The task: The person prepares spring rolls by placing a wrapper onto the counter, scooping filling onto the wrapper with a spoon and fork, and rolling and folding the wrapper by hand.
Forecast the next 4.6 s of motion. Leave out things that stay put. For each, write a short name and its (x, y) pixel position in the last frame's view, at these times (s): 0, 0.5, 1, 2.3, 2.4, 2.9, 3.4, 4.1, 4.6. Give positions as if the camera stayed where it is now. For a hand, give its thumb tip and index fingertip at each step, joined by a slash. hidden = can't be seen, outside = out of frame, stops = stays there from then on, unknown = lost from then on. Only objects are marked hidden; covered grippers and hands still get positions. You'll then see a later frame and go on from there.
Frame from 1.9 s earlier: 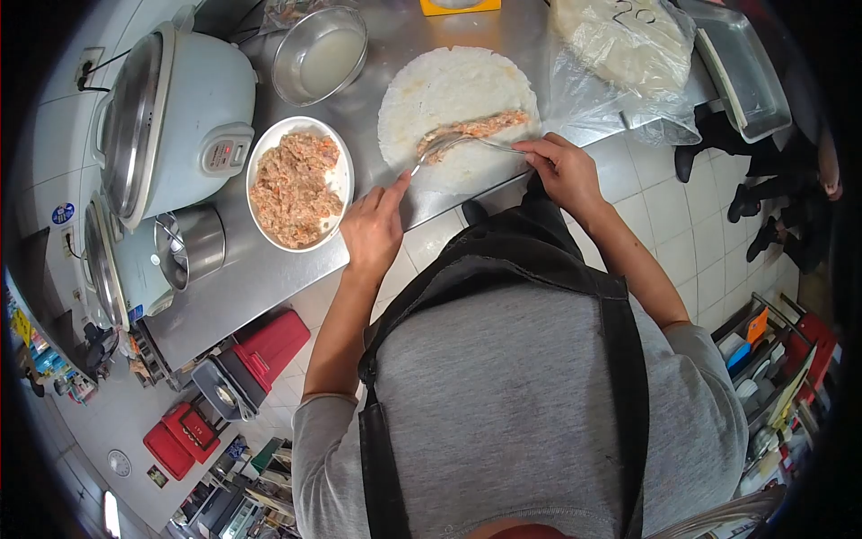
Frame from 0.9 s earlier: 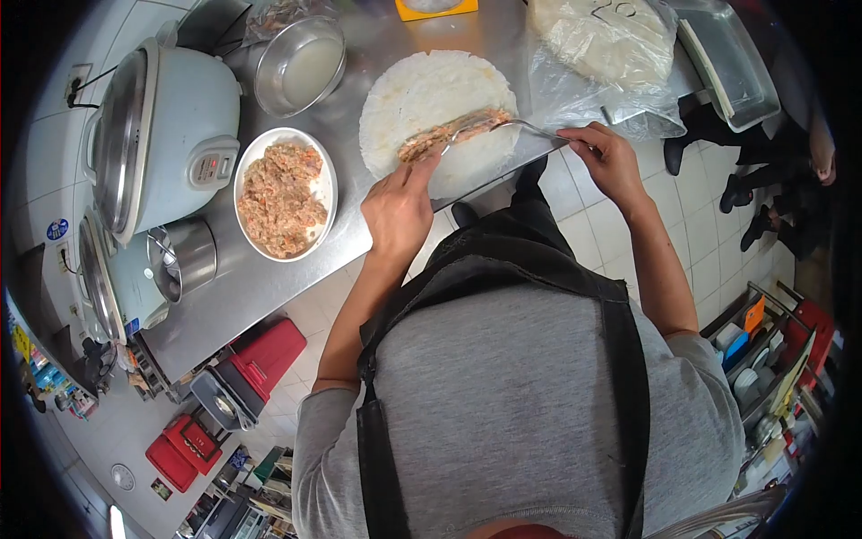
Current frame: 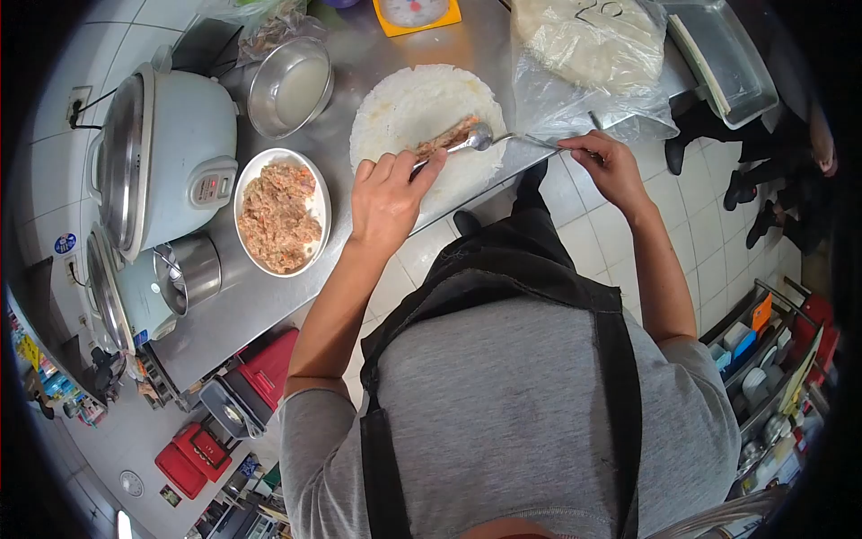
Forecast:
metal spoon: (455, 147) (438, 145) (450, 142) (402, 169) (372, 161) (377, 191) (367, 189) (365, 167) (365, 194)
metal fork: (531, 140) (514, 138) (515, 139) (473, 160) (460, 173) (435, 177) (458, 169) (434, 184) (430, 179)
left hand: (410, 177)/(442, 153) (415, 186)/(421, 166) (420, 178)/(429, 157) (377, 214)/(384, 193) (359, 212)/(362, 189) (356, 241)/(362, 216) (345, 245)/(351, 217) (349, 219)/(355, 193) (348, 241)/(351, 221)
right hand: (572, 155)/(562, 143) (550, 151)/(540, 140) (551, 149)/(540, 140) (507, 172)/(495, 161) (500, 181)/(486, 171) (469, 183)/(456, 175) (495, 176)/(482, 167) (470, 189)/(459, 182) (462, 181)/(450, 173)

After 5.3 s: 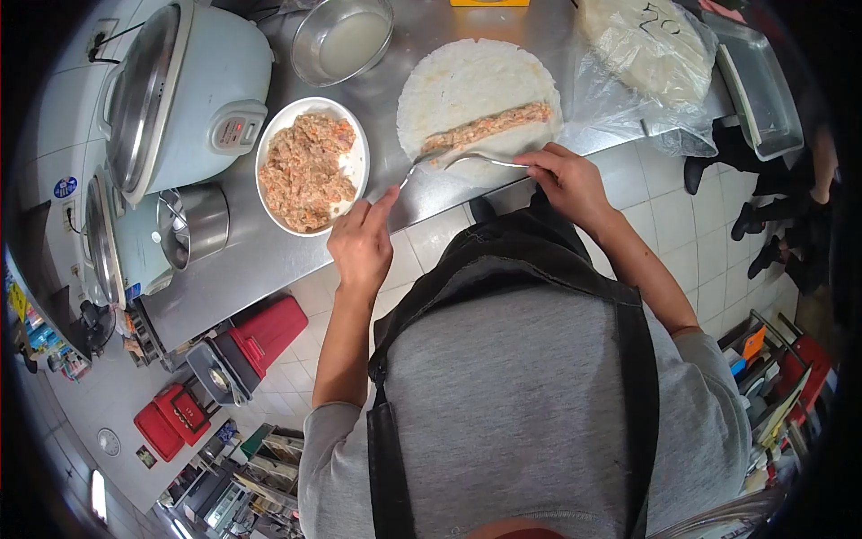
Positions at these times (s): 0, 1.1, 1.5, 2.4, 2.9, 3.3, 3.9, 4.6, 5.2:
metal spoon: (415, 164) (412, 152) (477, 138) (506, 123) (488, 129) (452, 112) (409, 146) (313, 193) (326, 199)
metal fork: (494, 160) (497, 151) (549, 133) (583, 129) (570, 136) (546, 146) (498, 157) (381, 166) (357, 193)
left hand: (379, 217)/(392, 190) (384, 203)/(394, 178) (441, 180)/(459, 151) (471, 159)/(490, 131) (457, 180)/(474, 149) (423, 166)/(438, 136) (387, 198)/(398, 173) (308, 241)/(301, 223) (324, 224)/(315, 207)
right hand: (531, 173)/(520, 163) (528, 164)/(517, 151) (581, 149)/(571, 137) (616, 150)/(607, 137) (598, 154)/(590, 141) (582, 164)/(572, 151) (535, 171)/(522, 160) (420, 187)/(396, 171) (381, 202)/(365, 178)

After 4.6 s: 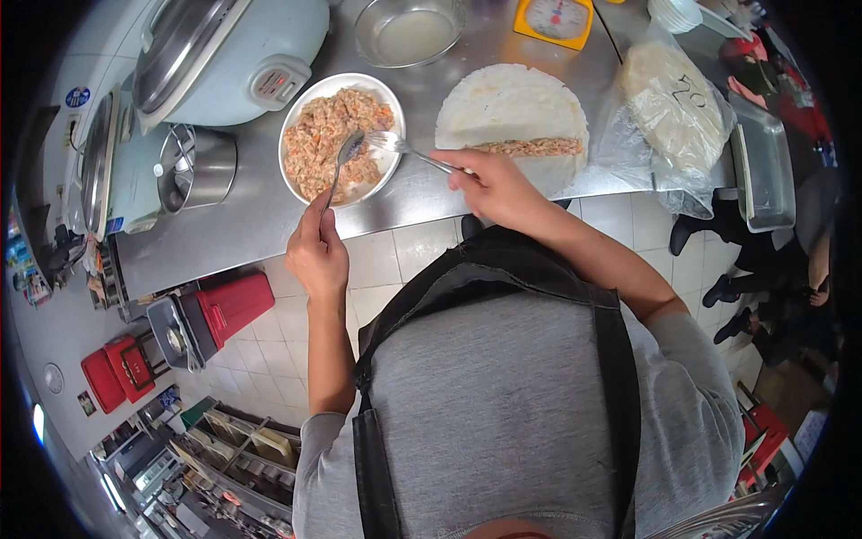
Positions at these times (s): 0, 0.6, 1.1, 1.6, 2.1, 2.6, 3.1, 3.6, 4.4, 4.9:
metal spoon: (338, 167) (349, 177) (333, 186) stops
metal fork: (422, 156) (387, 177) (444, 234) (466, 256) (477, 268) (477, 268) (471, 274) (439, 288) (379, 146) (390, 156)
left hand: (327, 211)/(326, 191) (346, 198)/(343, 179) (482, 157)/(479, 121) (424, 176)/(387, 147) (348, 319)/(329, 318) (458, 372)/(471, 350) (481, 407)/(495, 381) (462, 369)/(476, 351) (368, 326)/(376, 302) (286, 208)/(285, 195)
right hand: (455, 186)/(434, 165) (409, 192)/(398, 165) (595, 173)/(589, 154) (537, 157)/(518, 150) (443, 262)/(429, 267) (470, 279)/(469, 277) (471, 275)/(470, 271) (438, 303)/(441, 301) (404, 171)/(395, 174) (411, 177)/(398, 118)

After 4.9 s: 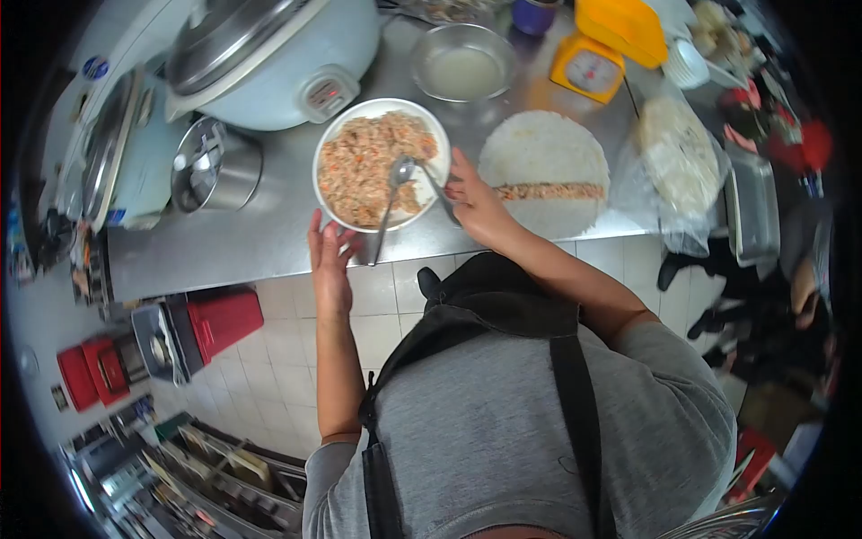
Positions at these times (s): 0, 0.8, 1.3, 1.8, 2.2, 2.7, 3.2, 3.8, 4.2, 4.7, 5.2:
metal fork: (436, 186) (397, 217) stops
round spring roll wrapper with filling: (544, 174) (544, 174) (543, 175) (540, 176) (540, 176) (541, 174) (546, 166) (539, 154) stops
white bowl of meat filling: (381, 164) (359, 175) stops
left hand: (327, 225)/(320, 212) (595, 209)/(602, 181) (559, 200)/(564, 185) (510, 208)/(511, 182) (497, 207)/(502, 184) (516, 209)/(519, 182) (517, 206)/(524, 196) (502, 160)/(498, 149) (548, 189)/(549, 165) (532, 193)/(539, 172) (527, 197)/(535, 176)
right hand: (456, 208)/(448, 150) (633, 202)/(633, 180) (614, 188)/(616, 174) (593, 230)/(592, 215) (558, 247)/(559, 232) (565, 237)/(565, 229) (577, 205)/(581, 196) (586, 155)/(586, 141) (570, 197)/(567, 162) (585, 194)/(581, 171) (589, 200)/(584, 178)

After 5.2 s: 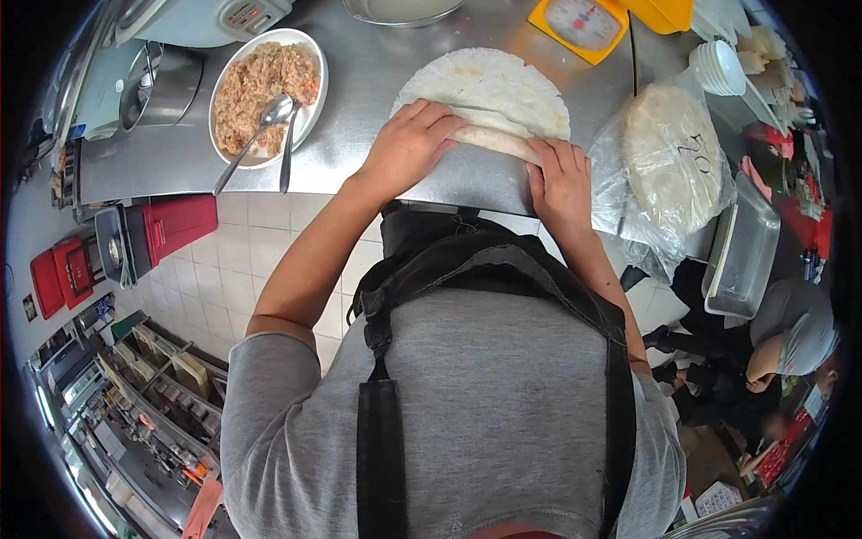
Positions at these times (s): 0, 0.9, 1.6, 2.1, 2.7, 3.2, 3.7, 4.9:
left hand: (448, 147)/(461, 124) (486, 156)/(496, 133) (476, 154)/(482, 130) (452, 150)/(460, 127) (477, 156)/(489, 133) (453, 152)/(464, 128) (465, 152)/(474, 127) (447, 117)/(462, 89)
right hand: (532, 170)/(531, 142) (509, 159)/(503, 117) (492, 152)/(484, 113) (530, 171)/(524, 131) (521, 165)/(519, 123) (496, 157)/(487, 113) (481, 151)/(474, 107) (524, 133)/(523, 122)

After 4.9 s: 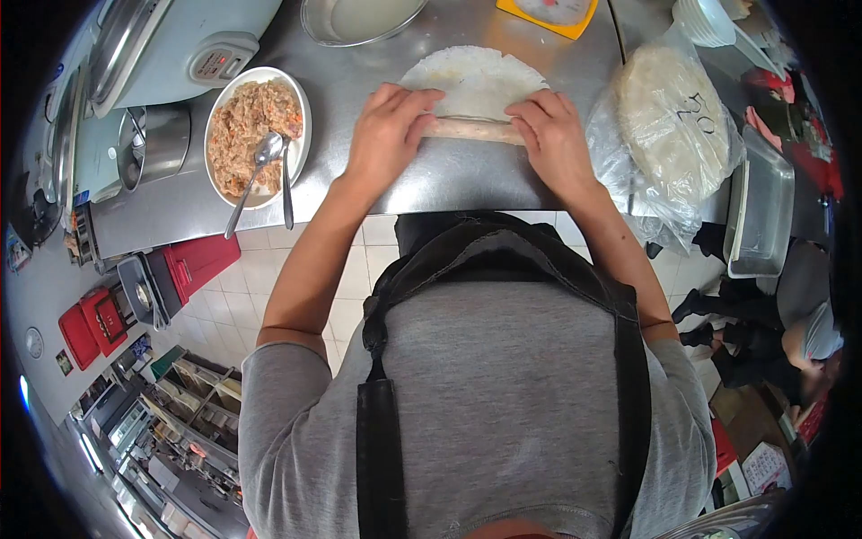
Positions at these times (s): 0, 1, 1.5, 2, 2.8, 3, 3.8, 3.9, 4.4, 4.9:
round spring roll wrapper with filling: (473, 100) (472, 101) (481, 97) (489, 94) (482, 105) (482, 105) (475, 122) stops
left hand: (432, 126)/(441, 96) (467, 142)/(486, 103) (468, 123)/(479, 76) (470, 125)/(475, 70) (462, 158)/(478, 108) (464, 164)/(482, 112) (478, 179)/(483, 154) (488, 180)/(489, 157) (503, 182)/(507, 158) (515, 183)/(528, 153)
right hand: (513, 127)/(510, 116) (485, 145)/(477, 123) (490, 140)/(482, 120) (487, 134)/(483, 113) (500, 158)/(496, 132) (492, 161)/(489, 133) (507, 126)/(485, 103) (509, 120)/(480, 97) stops

